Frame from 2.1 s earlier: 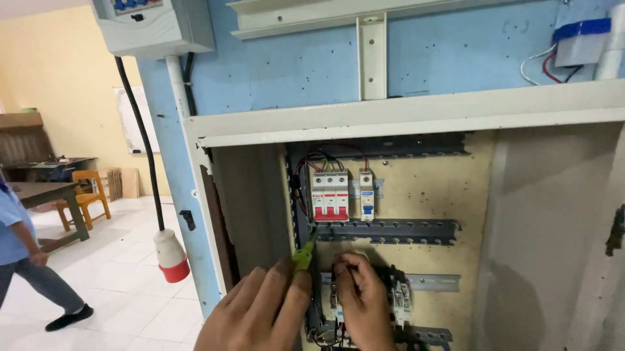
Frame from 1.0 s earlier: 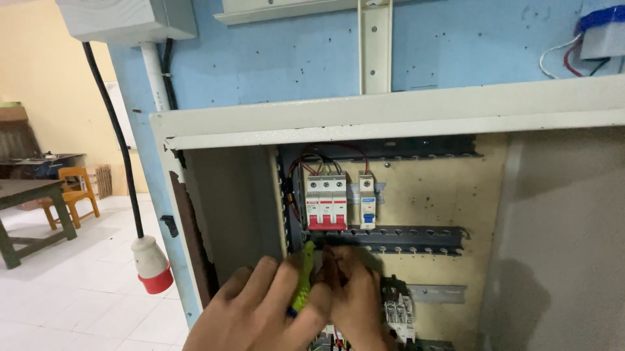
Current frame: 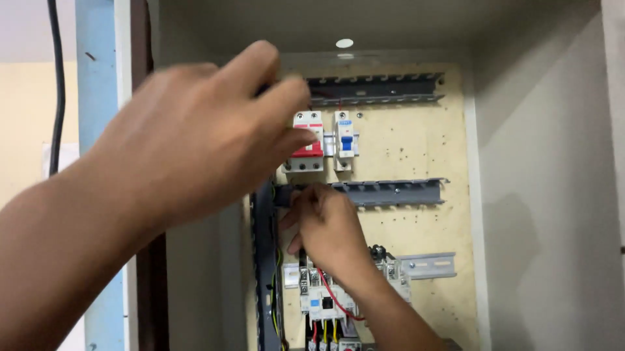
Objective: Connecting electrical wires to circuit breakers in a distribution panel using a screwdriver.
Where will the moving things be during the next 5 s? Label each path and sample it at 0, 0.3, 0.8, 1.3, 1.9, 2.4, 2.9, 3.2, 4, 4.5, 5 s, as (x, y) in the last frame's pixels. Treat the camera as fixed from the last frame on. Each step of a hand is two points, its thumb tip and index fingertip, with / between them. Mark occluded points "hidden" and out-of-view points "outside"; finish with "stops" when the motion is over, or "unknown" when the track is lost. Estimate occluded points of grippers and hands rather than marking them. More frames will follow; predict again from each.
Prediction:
lime-green screwdriver: hidden hidden hidden (287, 148) (287, 153) (291, 154) (287, 171) (284, 180) (290, 156) (294, 162) (300, 157)
short red wire: (327, 286) (328, 281) (321, 265) (337, 259) (331, 264) (327, 263) (328, 288) (322, 289) (316, 284) (309, 271) (315, 301)
left hand: (309, 147)/(284, 110) (291, 134)/(299, 114) (330, 136)/(266, 129) (294, 157)/(280, 122) (288, 159)/(255, 167) (281, 194)/(259, 187) (355, 205)/(308, 145) (279, 200)/(295, 186) (312, 195)/(278, 168) (303, 180)/(272, 181) (293, 179)/(302, 162)
right hand: (307, 202)/(290, 210) (297, 203)/(288, 217) (296, 194)/(299, 220) (303, 195)/(294, 208) (299, 197)/(294, 215) (293, 189)/(280, 213) (311, 202)/(299, 213) (297, 215)/(289, 210) (291, 202)/(290, 208) (294, 196)/(289, 206) (293, 216)/(292, 216)

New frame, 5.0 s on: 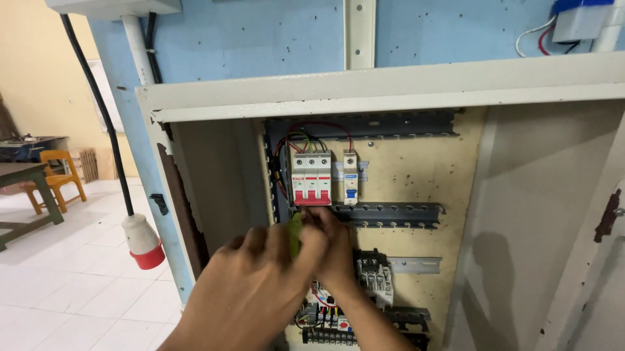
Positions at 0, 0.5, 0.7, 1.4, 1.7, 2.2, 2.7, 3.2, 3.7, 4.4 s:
lime-green screwdriver: (295, 232) (281, 231) (282, 228) (287, 220) (290, 221) (286, 221) (282, 221) (293, 217) (274, 227) (272, 228)
short red wire: (315, 292) (305, 283) (305, 282) (304, 280) (309, 291) (307, 293) (303, 281) stops
left hand: (289, 251)/(295, 240) (286, 258)/(294, 235) (291, 243)/(276, 229) (273, 255)/(262, 222) (267, 264)/(278, 256) (272, 252)/(272, 256) (288, 225)/(280, 260) (295, 249)/(286, 239) (267, 268)/(271, 275) (266, 257)/(276, 220)
right hand: (302, 223)/(302, 219) (294, 219)/(292, 219) (293, 229)/(291, 219) (295, 217)/(292, 221) (296, 216)/(291, 221) (296, 218)/(290, 225) (294, 214)/(288, 226) (294, 215)/(287, 221) (285, 222)/(286, 221) (290, 221)/(286, 220)

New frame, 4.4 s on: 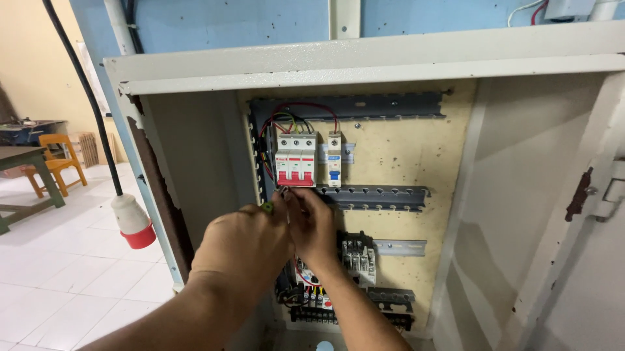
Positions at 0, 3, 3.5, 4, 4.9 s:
lime-green screwdriver: (268, 207) hidden hidden (286, 337) (288, 248)
short red wire: (296, 263) (290, 223) (284, 229) (284, 228) (296, 222)
right hand: (285, 201)/(282, 200) (305, 247)/(304, 247) (302, 243)/(303, 251) (303, 244)/(308, 252) (307, 243)/(303, 240)

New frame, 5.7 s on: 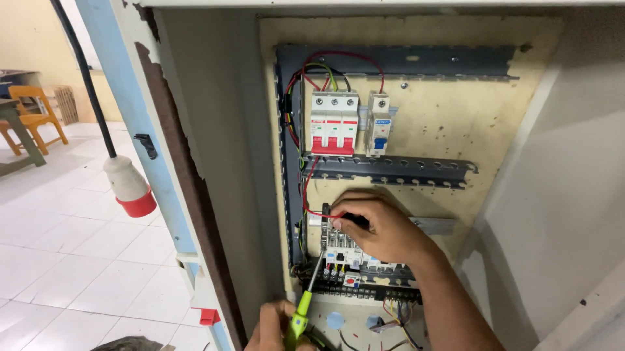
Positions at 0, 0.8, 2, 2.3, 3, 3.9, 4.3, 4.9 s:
lime-green screwdriver: (303, 307) (323, 283) (316, 283) (315, 283) (321, 282) (325, 280) stops
left hand: (299, 336)/(296, 318) (337, 315)/(329, 289) unknown

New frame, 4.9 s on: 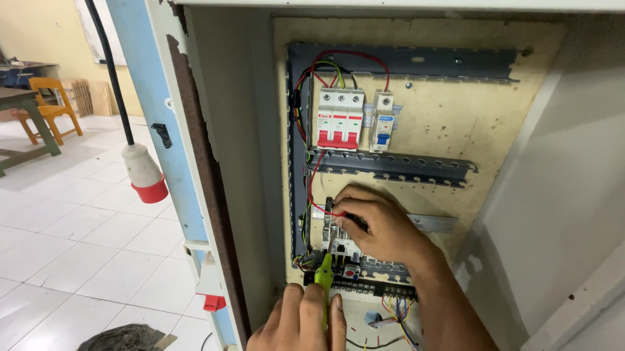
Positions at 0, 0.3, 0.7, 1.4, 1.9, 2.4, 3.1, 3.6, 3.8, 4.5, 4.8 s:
lime-green screwdriver: (324, 272) (324, 269) (322, 269) (322, 268) (327, 267) (326, 261) (327, 271) (333, 262) (333, 271) (326, 271) (326, 274)
left hand: (338, 295)/(320, 293) (341, 297)/(318, 289) (333, 293)/(312, 283) (334, 293)/(311, 289) (343, 303)/(333, 265) (321, 288)/(314, 274) (353, 304)/(336, 274) (372, 302)/(329, 268) (345, 294)/(341, 292) (328, 290)/(310, 304) (333, 306)/(319, 267)

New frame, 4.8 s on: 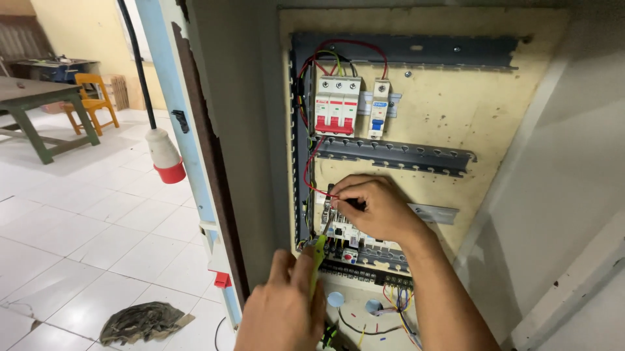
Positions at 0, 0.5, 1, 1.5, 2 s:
lime-green screwdriver: (317, 253) (311, 254) (323, 236) (306, 238) (314, 239)
left hand: (322, 283)/(311, 247) (302, 277)/(314, 241) (325, 245)/(321, 231) (295, 286)/(312, 235) (318, 258)/(323, 222)

